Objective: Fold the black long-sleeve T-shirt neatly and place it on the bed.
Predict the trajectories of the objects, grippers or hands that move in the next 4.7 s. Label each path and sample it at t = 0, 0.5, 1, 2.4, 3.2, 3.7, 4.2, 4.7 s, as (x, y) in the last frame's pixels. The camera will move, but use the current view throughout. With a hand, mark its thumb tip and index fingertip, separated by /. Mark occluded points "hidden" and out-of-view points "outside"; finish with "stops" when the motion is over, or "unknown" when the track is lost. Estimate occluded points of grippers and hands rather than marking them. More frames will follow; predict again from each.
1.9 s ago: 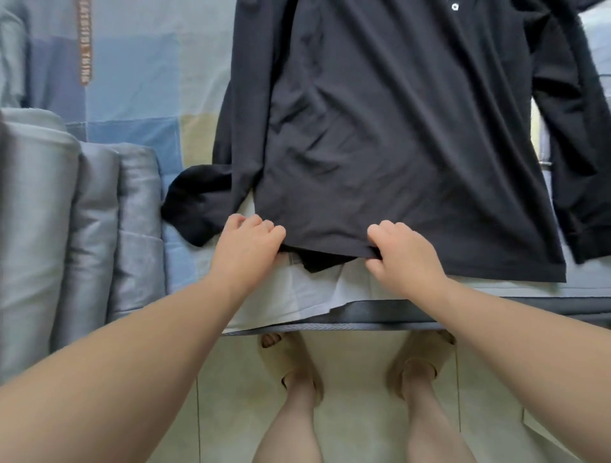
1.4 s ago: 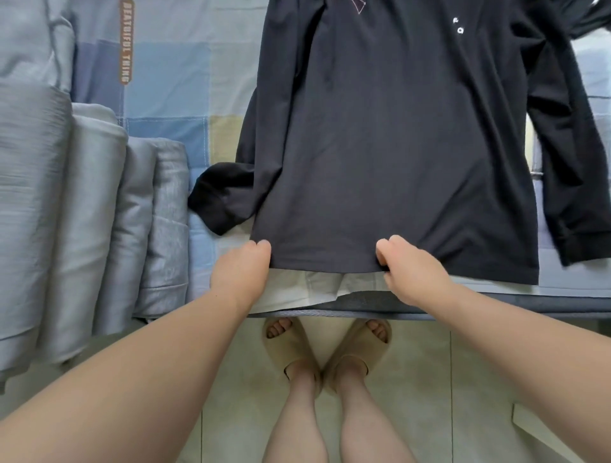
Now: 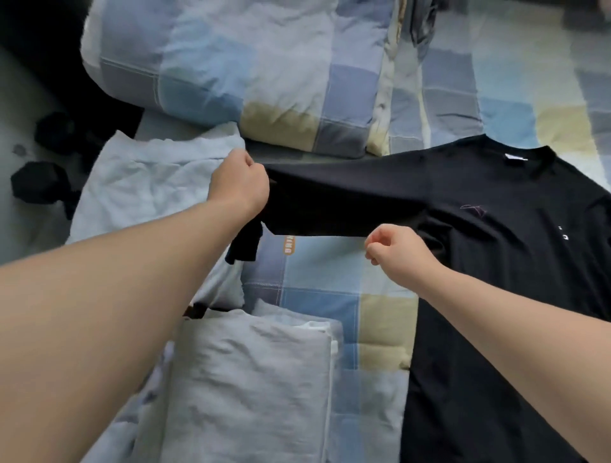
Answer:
black long-sleeve T-shirt: (511, 282) (461, 251) (414, 227) (554, 314) (552, 348) (574, 363) (562, 333) (555, 330)
left hand: (247, 166)/(253, 170) (225, 221)/(209, 210) (168, 206)/(169, 207) (445, 462)/(446, 408) outside outside outside outside
right hand: (375, 245)/(365, 249) (305, 223)/(295, 226) (231, 225)/(239, 195) outside/(518, 425) outside outside outside outside

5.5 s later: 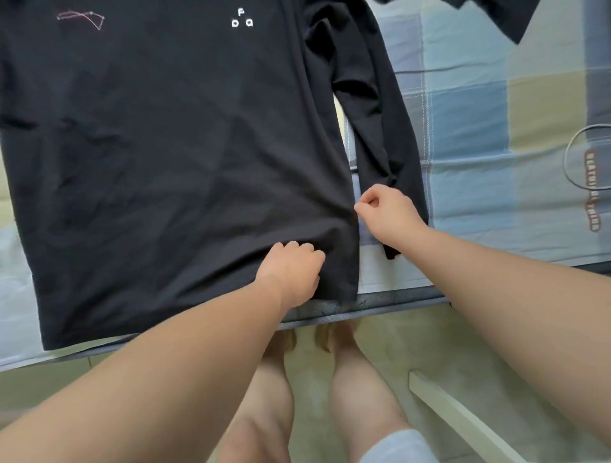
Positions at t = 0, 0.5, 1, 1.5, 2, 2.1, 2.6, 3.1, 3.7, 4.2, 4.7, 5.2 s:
black long-sleeve T-shirt: (172, 119) (172, 120) (238, 93) (250, 95) (240, 122) (181, 125) (181, 125) (181, 125) (185, 136) (185, 141) (186, 151) (193, 146)
left hand: (317, 266)/(313, 262) (350, 166)/(347, 140) (451, 89)/(438, 41) (457, 83)/(458, 70) (485, 117)/(488, 108) (472, 101)/(476, 93) (321, 69)/(299, 38) (303, 156)/(288, 131) (275, 263)/(274, 258) (240, 285)/(241, 281) (197, 326)/(198, 303) (102, 334)/(100, 319)
right hand: (359, 204)/(360, 207) (386, 154)/(398, 154) (567, 43)/(576, 29) outside outside/(607, 29) (553, 59)/(552, 27) (384, 52)/(383, 23) (344, 132)/(351, 115) (358, 208)/(361, 224) (349, 290)/(347, 289) (363, 306)/(371, 300) (208, 340)/(204, 300)

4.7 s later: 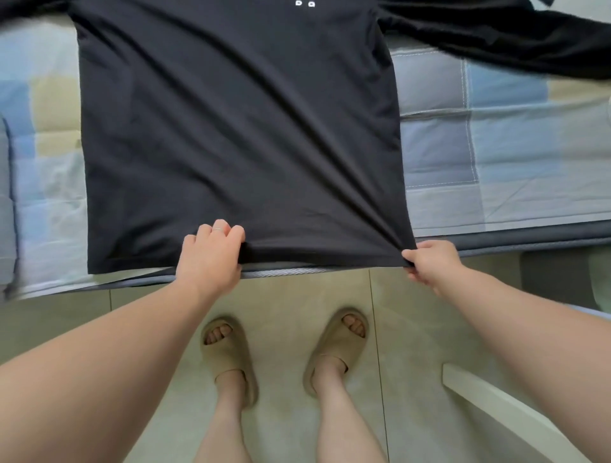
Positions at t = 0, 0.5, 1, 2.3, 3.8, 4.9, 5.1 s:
black long-sleeve T-shirt: (239, 86) (244, 87) (202, 90) (224, 58) outside (87, 2) (43, 30)
left hand: (235, 261)/(237, 238) (142, 264)/(142, 248) (83, 274)/(89, 264) (309, 144)/(309, 125) outside outside outside
right hand: (403, 253)/(410, 249) (244, 278)/(242, 238) (235, 273)/(233, 264) (421, 134)/(419, 111) outside outside outside

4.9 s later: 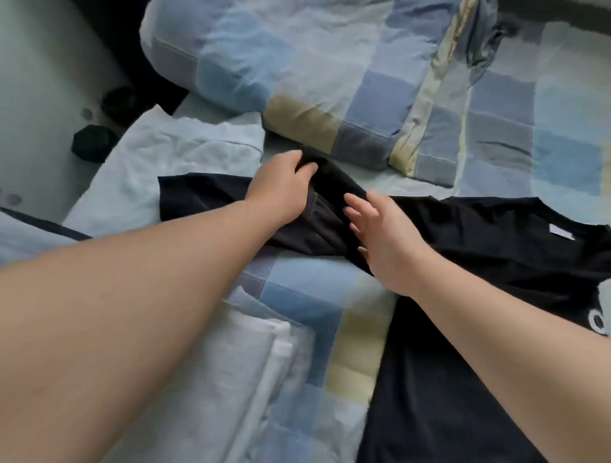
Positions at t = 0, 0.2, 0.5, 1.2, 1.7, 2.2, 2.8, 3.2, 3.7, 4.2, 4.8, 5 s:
black long-sleeve T-shirt: (496, 353) (443, 359) (416, 255) (466, 361) (459, 360) (457, 347) (447, 341) (457, 358) (457, 360) (443, 352) (436, 350) (439, 347)
left hand: (312, 160)/(309, 174) (214, 144)/(216, 156) (169, 169)/(170, 182) (321, 221)/(318, 214) (314, 200)/(300, 205) (297, 175)/(279, 183) (260, 175)/(248, 175) (354, 208)/(351, 195) (397, 201)/(391, 201) (445, 209)/(430, 202) (481, 226)/(485, 204) (470, 227)/(467, 197)
right hand: (363, 192)/(340, 192) (261, 176)/(251, 179) (206, 177)/(204, 184) (396, 233)/(398, 212) (408, 218)/(408, 219) (405, 200)/(401, 199) (367, 205)/(366, 205) (401, 215)/(407, 205) (469, 214)/(471, 213) (514, 230)/(510, 222) (529, 214)/(528, 209) (537, 190)/(538, 184)

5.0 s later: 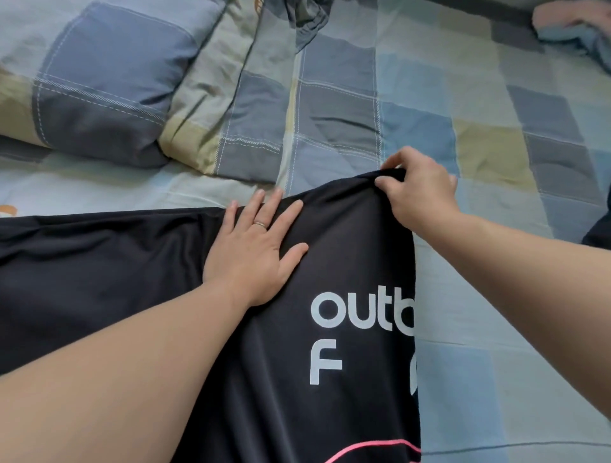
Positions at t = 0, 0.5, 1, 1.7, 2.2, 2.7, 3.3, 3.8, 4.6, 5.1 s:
black long-sleeve T-shirt: (305, 420) (294, 429) (294, 429) (286, 403) (284, 453) (292, 458) outside outside outside outside
left hand: (302, 240)/(296, 196) (294, 235)/(290, 195) (293, 264)/(298, 225) outside outside outside outside outside outside outside
right hand: (383, 175)/(383, 167) (359, 204)/(369, 176) (367, 294)/(385, 234) outside outside outside outside outside outside outside/(323, 404)

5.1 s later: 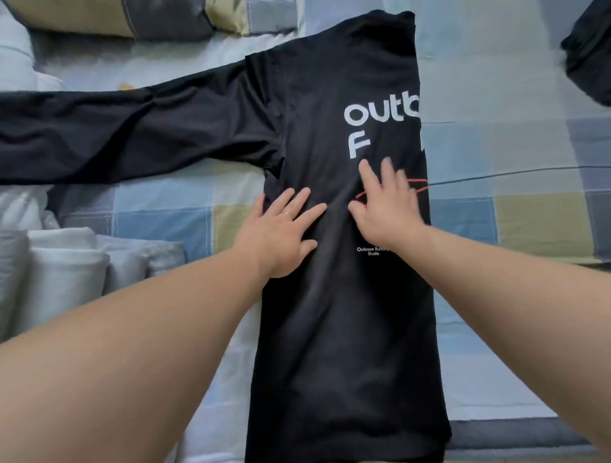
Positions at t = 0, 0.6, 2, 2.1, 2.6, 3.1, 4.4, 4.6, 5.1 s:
black long-sleeve T-shirt: (348, 220) (348, 220) (99, 78) (120, 151) (341, 201) (427, 255) (347, 218) stops
left hand: (315, 236)/(321, 198) (272, 157)/(271, 128) outside outside (358, 0)/(361, 6) (583, 21)/(575, 32) (338, 149)/(330, 117) (340, 150)/(330, 115) (306, 259)/(267, 229)
right hand: (352, 206)/(362, 164) (326, 143)/(337, 112) (10, 75)/(24, 87) (16, 61)/(19, 78) outside/(348, 27) outside/(566, 25) (368, 162)/(375, 129) (368, 158)/(375, 126) (388, 274)/(409, 231)

